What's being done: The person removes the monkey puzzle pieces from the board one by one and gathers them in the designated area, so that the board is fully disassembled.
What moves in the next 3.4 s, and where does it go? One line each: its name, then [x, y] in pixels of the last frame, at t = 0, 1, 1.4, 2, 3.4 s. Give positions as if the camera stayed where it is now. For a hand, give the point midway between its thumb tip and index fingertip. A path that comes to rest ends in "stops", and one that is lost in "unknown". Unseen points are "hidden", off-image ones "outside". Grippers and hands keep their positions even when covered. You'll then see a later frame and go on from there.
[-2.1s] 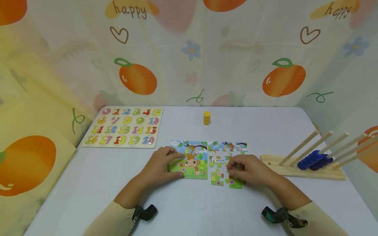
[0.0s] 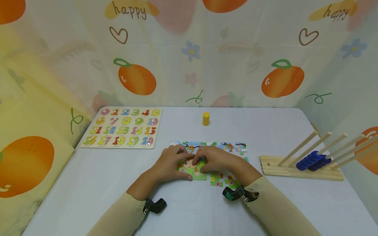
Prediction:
green corner piece of the monkey puzzle: [200, 174] [199, 171] [205, 170] [224, 173] [251, 181]
right hand: [194, 167] [192, 165] [201, 163] [218, 166] [243, 175]

